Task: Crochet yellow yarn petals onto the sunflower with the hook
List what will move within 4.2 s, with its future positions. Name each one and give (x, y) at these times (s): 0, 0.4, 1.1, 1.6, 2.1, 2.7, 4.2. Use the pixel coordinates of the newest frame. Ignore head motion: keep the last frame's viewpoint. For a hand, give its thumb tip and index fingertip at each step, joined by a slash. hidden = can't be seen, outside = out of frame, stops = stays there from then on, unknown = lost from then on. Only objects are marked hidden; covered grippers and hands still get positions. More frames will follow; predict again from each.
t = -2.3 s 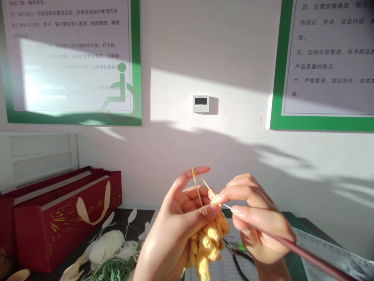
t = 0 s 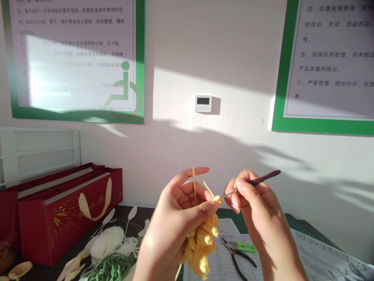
maroon-handled crochet hook: (250, 184) (258, 187) (240, 185) (233, 205) (263, 187) (242, 189) (263, 181)
yellow crocheted sunflower: (202, 240) (202, 241) (202, 235) (214, 240) (207, 248) (207, 242) (202, 241)
left hand: (228, 201)/(208, 170) (226, 202)/(207, 171) (222, 197)/(202, 166) (233, 198)/(212, 169) (234, 218)/(218, 168) (228, 200)/(209, 165) (227, 205)/(216, 181)
right hand: (238, 178)/(241, 199) (240, 181)/(245, 200) (227, 182)/(228, 193) (229, 204)/(233, 199) (261, 188)/(254, 195) (225, 190)/(226, 195) (247, 188)/(244, 191)

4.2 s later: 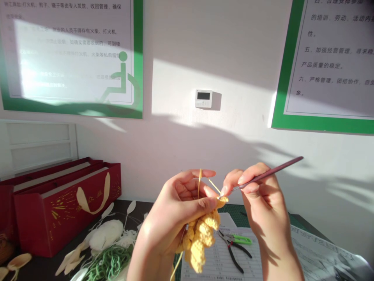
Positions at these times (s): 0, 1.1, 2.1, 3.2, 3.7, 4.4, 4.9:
maroon-handled crochet hook: (263, 176) (229, 203) (251, 198) (253, 196) (244, 180) (237, 180) (248, 177)
yellow crocheted sunflower: (202, 234) (213, 225) (205, 223) (202, 225) (204, 238) (206, 226) (202, 223)
left hand: (227, 200)/(215, 176) (227, 187)/(208, 164) (225, 192)/(211, 168) (224, 199)/(195, 200) (224, 213)/(194, 201) (226, 206)/(203, 191) (219, 203)/(212, 175)
right hand: (247, 183)/(244, 186) (227, 200)/(226, 204) (221, 190)/(224, 190) (224, 189)/(228, 192) (245, 174)/(241, 190) (227, 180)/(225, 185) (240, 182)/(236, 185)

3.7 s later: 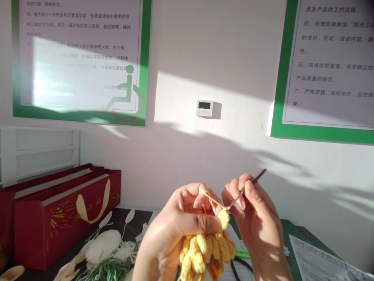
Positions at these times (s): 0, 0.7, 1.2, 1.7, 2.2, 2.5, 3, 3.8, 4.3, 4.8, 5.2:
maroon-handled crochet hook: (245, 190) (239, 189) (250, 187) (274, 206) (259, 248) (252, 240) (254, 236) (250, 199) (264, 190) (248, 235) (252, 244)
yellow crocheted sunflower: (207, 249) (208, 236) (205, 233) (201, 234) (202, 230) (208, 233) (205, 214) (207, 221) (210, 246) (211, 230) (212, 232)
left hand: (226, 223)/(197, 211) (228, 216)/(205, 200) (221, 213)/(214, 184) (220, 211)/(212, 185) (219, 204)/(209, 180) (225, 206)/(210, 175) (215, 194)/(198, 162) (223, 201)/(205, 169) (225, 222)/(217, 174) (230, 210)/(212, 173) (231, 207)/(212, 169)
right hand: (247, 183)/(243, 200) (229, 190)/(227, 194) (241, 191)/(238, 195) (241, 208)/(238, 211) (228, 212)/(223, 223) (228, 210)/(225, 216) (225, 202)/(220, 205) (222, 194)/(227, 199) (252, 193)/(248, 200) (227, 204)/(229, 205) (229, 208)/(225, 211)

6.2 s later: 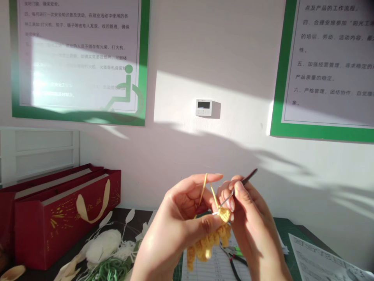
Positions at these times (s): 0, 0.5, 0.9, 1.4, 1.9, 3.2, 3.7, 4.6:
maroon-handled crochet hook: (234, 192) (246, 232) (250, 183) (261, 184) (276, 202) (274, 229) (282, 194) (271, 182)
yellow crocheted sunflower: (209, 240) (210, 234) (210, 229) (211, 231) (207, 227) (212, 229) (214, 230) (220, 243)
left hand: (227, 219)/(219, 177) (229, 205)/(211, 173) (230, 210)/(215, 176) (227, 217)/(218, 185) (223, 211)/(214, 182) (223, 199)/(206, 174) (229, 206)/(210, 174) (240, 219)/(216, 176)
right hand: (237, 183)/(234, 193) (226, 200)/(227, 199) (237, 187)/(234, 190) (249, 192)/(243, 196) (243, 203)/(237, 206) (231, 207)/(230, 207) (248, 196)/(247, 197) (249, 189)/(248, 191)

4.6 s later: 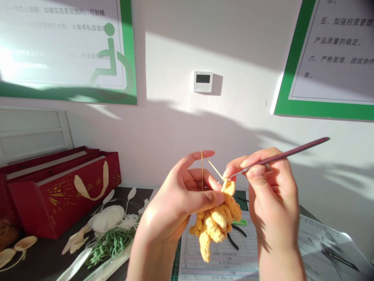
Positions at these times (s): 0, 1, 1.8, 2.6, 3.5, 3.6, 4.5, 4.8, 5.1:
maroon-handled crochet hook: (276, 158) (294, 173) (269, 216) (243, 208) (255, 179) (242, 210) (243, 171) (248, 208) (259, 182)
yellow crocheted sunflower: (216, 219) (212, 217) (213, 215) (207, 196) (205, 199) (206, 202) (208, 206) (208, 206) (210, 214)
left hand: (239, 196)/(214, 154) (232, 194)/(215, 155) (227, 183)/(202, 147) (222, 171)/(182, 133) (223, 180)/(194, 142) (224, 178)/(193, 143) (227, 187)/(204, 143) (228, 180)/(205, 147) (234, 188)/(201, 139)
right hand: (250, 165)/(248, 168) (252, 180)/(249, 182) (233, 196)/(231, 196) (224, 182)/(220, 181) (221, 174)/(221, 174) (222, 176)/(221, 173) (228, 167)/(233, 175) (224, 183)/(226, 179) (236, 180)/(235, 182)

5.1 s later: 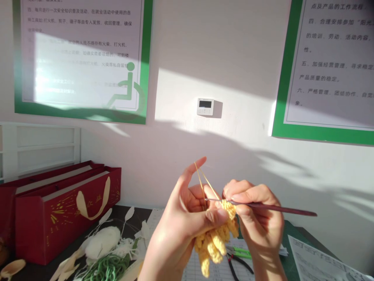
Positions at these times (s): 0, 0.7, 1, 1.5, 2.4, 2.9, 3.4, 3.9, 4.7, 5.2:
maroon-handled crochet hook: (260, 206) (248, 197) (247, 192) (279, 233) (256, 186) (281, 201) (290, 242) (269, 245) (247, 221) (296, 206)
yellow crocheted sunflower: (214, 238) (217, 246) (213, 232) (220, 236) (209, 239) (209, 237) (208, 232) (221, 211) (219, 203) (210, 205)
left hand: (236, 211)/(205, 161) (242, 227)/(218, 165) (231, 206)/(201, 158) (238, 209)/(212, 174) (226, 214)/(212, 174) (226, 213)/(214, 177) (220, 199)/(210, 175) (242, 229)/(210, 163) (246, 199)/(205, 161) (226, 195)/(206, 156)
right hand: (238, 204)/(237, 206) (254, 184)/(250, 203) (230, 188)/(229, 198) (239, 201)/(240, 202) (247, 192)/(240, 195) (250, 209)/(245, 212) (239, 217)/(233, 226) (244, 218)/(239, 226) (243, 206)/(245, 215) (253, 196)/(249, 199)

